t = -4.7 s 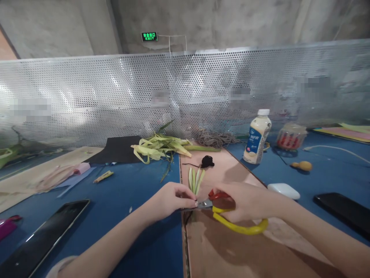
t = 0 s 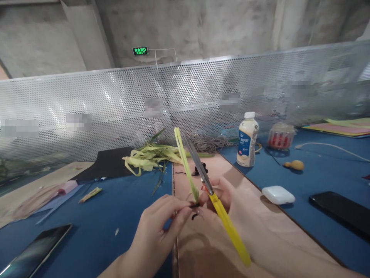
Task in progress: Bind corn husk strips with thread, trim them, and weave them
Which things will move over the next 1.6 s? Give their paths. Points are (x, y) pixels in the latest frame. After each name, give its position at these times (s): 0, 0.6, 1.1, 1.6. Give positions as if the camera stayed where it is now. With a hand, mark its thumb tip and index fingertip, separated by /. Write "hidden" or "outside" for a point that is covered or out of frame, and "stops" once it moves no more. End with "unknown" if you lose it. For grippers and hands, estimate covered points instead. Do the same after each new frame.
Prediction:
small bundle of pale green corn husk strips tied with dark thread: (190, 179) (190, 179) (189, 179) (183, 182)
left hand: (186, 211)/(191, 214) (182, 211)/(186, 216) (186, 215)/(189, 229) (189, 200)/(196, 233)

